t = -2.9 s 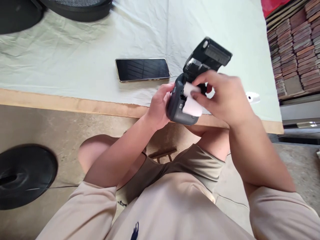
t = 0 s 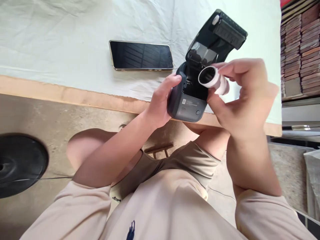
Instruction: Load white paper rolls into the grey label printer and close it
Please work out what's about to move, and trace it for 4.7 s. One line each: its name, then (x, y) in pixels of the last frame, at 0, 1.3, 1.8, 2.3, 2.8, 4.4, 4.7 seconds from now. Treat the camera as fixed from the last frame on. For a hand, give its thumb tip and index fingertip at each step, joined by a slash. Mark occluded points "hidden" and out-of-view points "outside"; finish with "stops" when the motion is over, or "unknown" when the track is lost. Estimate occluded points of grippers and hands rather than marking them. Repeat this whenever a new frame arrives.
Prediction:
white paper roll with wide black core: (214, 80) (195, 102) (189, 106) (187, 100) (191, 87) (219, 93) (219, 93)
white paper roll with narrow core: (267, 100) (267, 100) (267, 100) (267, 100) hidden (247, 96) (257, 93)
left hand: (185, 54)/(191, 78) (195, 99)/(186, 73) (176, 76)/(186, 72) (174, 75)/(178, 77) (174, 69)/(187, 77) (172, 62)/(185, 68) (172, 68)/(185, 72)

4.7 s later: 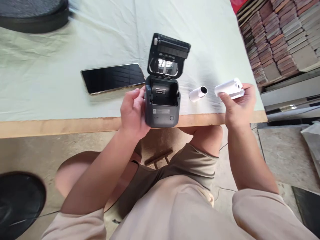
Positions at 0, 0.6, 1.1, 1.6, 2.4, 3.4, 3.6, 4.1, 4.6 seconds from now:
white paper roll with narrow core: (229, 89) (166, 99) (152, 105) (155, 117) (155, 119) (159, 102) (183, 94) (214, 104) (207, 100)
left hand: (140, 85)/(152, 87) (147, 88)/(153, 92) (165, 109)/(156, 89) (163, 107)/(154, 85) (147, 92)/(153, 74) (146, 84)/(156, 90) (142, 78)/(155, 89) (141, 82)/(154, 87) (140, 78)/(157, 87)
right hand: (215, 95)/(231, 89) (172, 99)/(171, 97) (175, 98)/(181, 77) (168, 96)/(169, 76) (168, 112)/(174, 79) (171, 103)/(160, 88) (209, 84)/(206, 71) (210, 104)/(222, 95) (218, 105)/(231, 90)

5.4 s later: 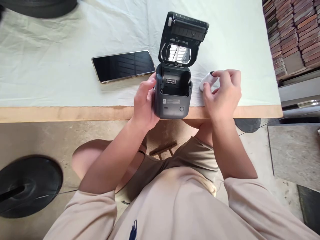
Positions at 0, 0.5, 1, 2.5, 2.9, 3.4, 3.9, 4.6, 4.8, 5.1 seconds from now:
white paper roll with wide black core: (209, 81) (214, 80) hidden (178, 90) (177, 105) (177, 103) (170, 94) (174, 91) (192, 72) (219, 59)
left hand: (155, 74)/(162, 81) (155, 69)/(160, 82) (158, 74)/(164, 79) (174, 95)/(155, 65) (172, 92)/(160, 65) (157, 79)/(164, 58) (153, 80)/(160, 63) (167, 89)/(159, 68) (164, 85)/(158, 69) (158, 82)/(155, 69)
right hand: (204, 85)/(208, 77) (205, 82)/(213, 71) unknown

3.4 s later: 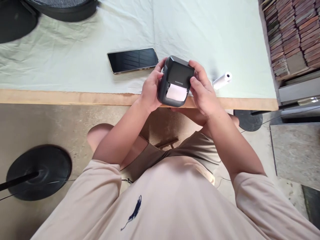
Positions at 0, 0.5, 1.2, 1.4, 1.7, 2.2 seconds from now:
grey label printer: (176, 81) (172, 78) (170, 84) (169, 82) (169, 80) (166, 80)
white paper roll with wide black core: (177, 93) (171, 85) (174, 82) (189, 62) (211, 51) (197, 72)
left hand: (160, 71)/(166, 53) (156, 70)/(162, 58) (168, 78)/(162, 62) (165, 74)/(161, 62) (160, 72)/(158, 62) (159, 74)/(156, 61)
right hand: (188, 78)/(184, 64) (183, 77)/(185, 62) (179, 85)/(171, 75) (194, 72)/(189, 51) (205, 62)/(209, 49) (202, 81)/(204, 61)

